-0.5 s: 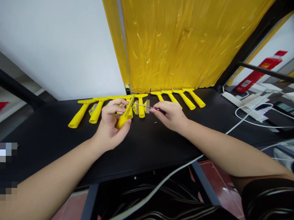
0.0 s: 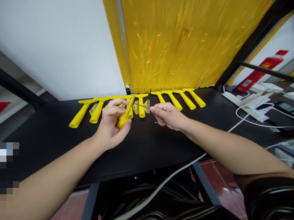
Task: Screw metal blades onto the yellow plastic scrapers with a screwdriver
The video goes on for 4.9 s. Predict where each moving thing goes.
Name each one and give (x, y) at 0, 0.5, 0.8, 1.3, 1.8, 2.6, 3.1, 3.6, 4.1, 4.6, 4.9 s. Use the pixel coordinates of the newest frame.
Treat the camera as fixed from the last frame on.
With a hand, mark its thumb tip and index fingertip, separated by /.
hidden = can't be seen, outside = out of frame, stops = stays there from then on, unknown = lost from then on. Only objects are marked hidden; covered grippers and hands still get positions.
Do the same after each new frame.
yellow plastic scraper: (124, 119) (124, 119) (125, 119) (125, 132) (127, 136) (122, 130) (113, 119) (114, 121) (125, 116) (128, 122) (130, 118)
small red-handled screwdriver: (149, 108) (154, 109) (155, 120) (157, 114) (155, 109) (156, 110) (155, 117) (154, 117) (153, 117) (156, 111) (155, 107)
left hand: (131, 121)/(124, 113) (130, 121)/(129, 110) (130, 122)/(130, 110) (140, 122)/(131, 112) (144, 126)/(139, 118) (137, 119)/(131, 112) (123, 106)/(114, 99) (126, 108)/(117, 101) (131, 119)/(130, 110) (135, 121)/(136, 111) (135, 121)/(139, 114)
right hand: (149, 108)/(159, 116) (157, 115)/(155, 117) (157, 123)/(157, 125) (151, 120)/(153, 120) (145, 121)/(147, 117) (153, 122)/(153, 121) (153, 125)/(149, 119) (149, 125)/(147, 117) (153, 120)/(152, 122) (148, 116)/(149, 117) (149, 111)/(151, 113)

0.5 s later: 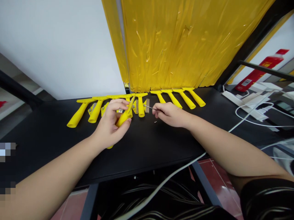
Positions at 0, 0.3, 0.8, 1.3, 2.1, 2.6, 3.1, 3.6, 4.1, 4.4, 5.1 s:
yellow plastic scraper: (124, 119) (124, 119) (125, 132) (126, 136) (121, 130) (112, 119) (113, 120) (124, 116) (127, 122) (129, 118) (135, 119)
small red-handled screwdriver: (153, 109) (155, 120) (157, 113) (155, 109) (156, 110) (154, 117) (153, 117) (153, 117) (155, 110) (155, 106) (153, 112)
left hand: (129, 121)/(128, 109) (130, 122)/(129, 110) (139, 122)/(131, 112) (144, 126)/(139, 117) (137, 119)/(130, 111) (122, 106)/(113, 98) (125, 108)/(117, 100) (130, 119)/(129, 109) (134, 120)/(135, 111) (135, 121)/(138, 114) (135, 124)/(140, 119)
right hand: (157, 114)/(154, 117) (157, 123)/(156, 125) (151, 120)/(153, 120) (145, 120)/(147, 116) (153, 122)/(152, 121) (152, 124)/(148, 119) (148, 125)/(147, 116) (153, 120)/(151, 122) (148, 116)/(149, 117) (148, 111)/(151, 112) (144, 122)/(150, 115)

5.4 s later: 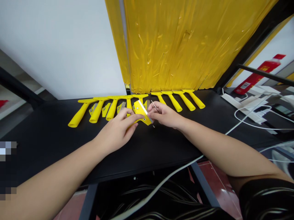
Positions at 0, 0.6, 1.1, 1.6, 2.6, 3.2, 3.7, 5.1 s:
yellow plastic scraper: (136, 117) (123, 132) (121, 130) (121, 130) (127, 137) (127, 135) (125, 132) (122, 126)
small red-handled screwdriver: (156, 109) (154, 123) (157, 115) (155, 120) (155, 114) (153, 112) (153, 109) (150, 112)
small silver screw: (154, 126) (153, 127) (155, 123) (154, 124) (144, 115) hidden hidden hidden
left hand: (136, 124)/(144, 118) (136, 117)/(133, 112) (134, 115)/(130, 111) (134, 116)/(131, 111) (141, 121)/(139, 115) (140, 121)/(139, 116) (138, 119)/(139, 113) (132, 111)/(130, 105)
right hand: (147, 115)/(150, 113) (156, 127)/(153, 130) (160, 123)/(156, 123) (157, 125)/(156, 127) (146, 116)/(147, 118) (141, 117)/(149, 118) (145, 116)/(147, 116) (151, 119)/(153, 115)

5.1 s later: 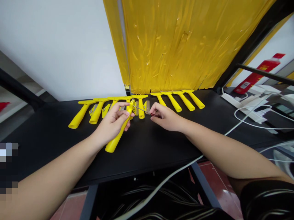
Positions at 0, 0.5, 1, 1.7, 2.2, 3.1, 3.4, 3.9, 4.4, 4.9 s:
small red-handled screwdriver: (150, 113) (149, 109) (149, 109) (150, 107) (151, 108) (151, 108) (150, 106) (148, 108) stops
left hand: (131, 112)/(129, 106) (129, 111)/(126, 105) (129, 111)/(126, 105) (128, 111)/(123, 107) (128, 111)/(125, 103) (128, 112)/(126, 103) (128, 111)/(125, 103) stops
right hand: (150, 119)/(152, 116) (149, 111)/(153, 109) (149, 108)/(151, 113) (150, 108)/(154, 111) (152, 104)/(154, 114) (152, 103)/(154, 114) (151, 110)/(155, 109) (151, 107)/(152, 114) (151, 105)/(153, 115) (152, 105)/(153, 116)

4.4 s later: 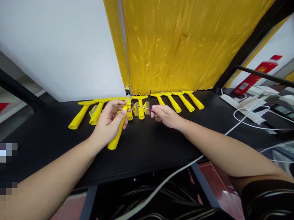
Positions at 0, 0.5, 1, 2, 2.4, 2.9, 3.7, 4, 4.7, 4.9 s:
yellow plastic scraper: (120, 123) (120, 124) (120, 124) (120, 121) (131, 118) (143, 108) (148, 103) (149, 104) (151, 104) (151, 104)
small red-handled screwdriver: (149, 110) (149, 110) (148, 110) (143, 131) stops
left hand: (128, 112)/(125, 105) (128, 112)/(124, 105) (128, 111)/(124, 105) (124, 106)/(118, 104) (128, 107)/(122, 108) (132, 113)/(129, 109) (136, 118)/(133, 116) stops
right hand: (151, 106)/(153, 116) (152, 105)/(152, 116) (148, 108)/(156, 117) (146, 132)/(144, 128) (142, 147)/(132, 138) (147, 127)/(143, 115) (148, 114)/(146, 105) (151, 114)/(149, 108) (154, 113)/(153, 111) (154, 114)/(152, 109)

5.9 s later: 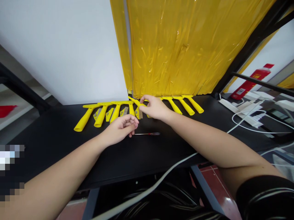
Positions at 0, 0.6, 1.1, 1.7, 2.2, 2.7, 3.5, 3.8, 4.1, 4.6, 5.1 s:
yellow plastic scraper: (142, 107) (122, 111) (123, 113) (128, 114) (128, 114) (127, 114) (128, 115) (132, 120) (132, 125) (132, 126) (136, 123)
yellow plastic clamp plate: hidden (148, 113) (146, 116) (151, 129) (151, 131) (152, 132) (151, 129) (159, 122) (163, 112) (160, 112) (165, 123)
metal scraper blade: hidden hidden (149, 115) (153, 128) (155, 129) (152, 127) (157, 128) stops
left hand: (140, 126)/(138, 125) (125, 107)/(126, 111) (128, 109)/(127, 113) (130, 111)/(129, 114) (132, 112)/(129, 115) (131, 112)/(130, 115) (132, 113)/(131, 116) (133, 119)/(136, 118) (136, 118)/(135, 118) (134, 118)/(135, 121) (138, 125)/(139, 120)
right hand: (140, 107)/(141, 105) (146, 113)/(145, 113) (151, 125)/(152, 126) (161, 134)/(155, 135) (164, 131)/(155, 133) (158, 136)/(156, 135) (162, 130)/(154, 129) (159, 122)/(158, 120) (160, 113)/(162, 104) (161, 115)/(160, 108) (161, 127)/(161, 125)

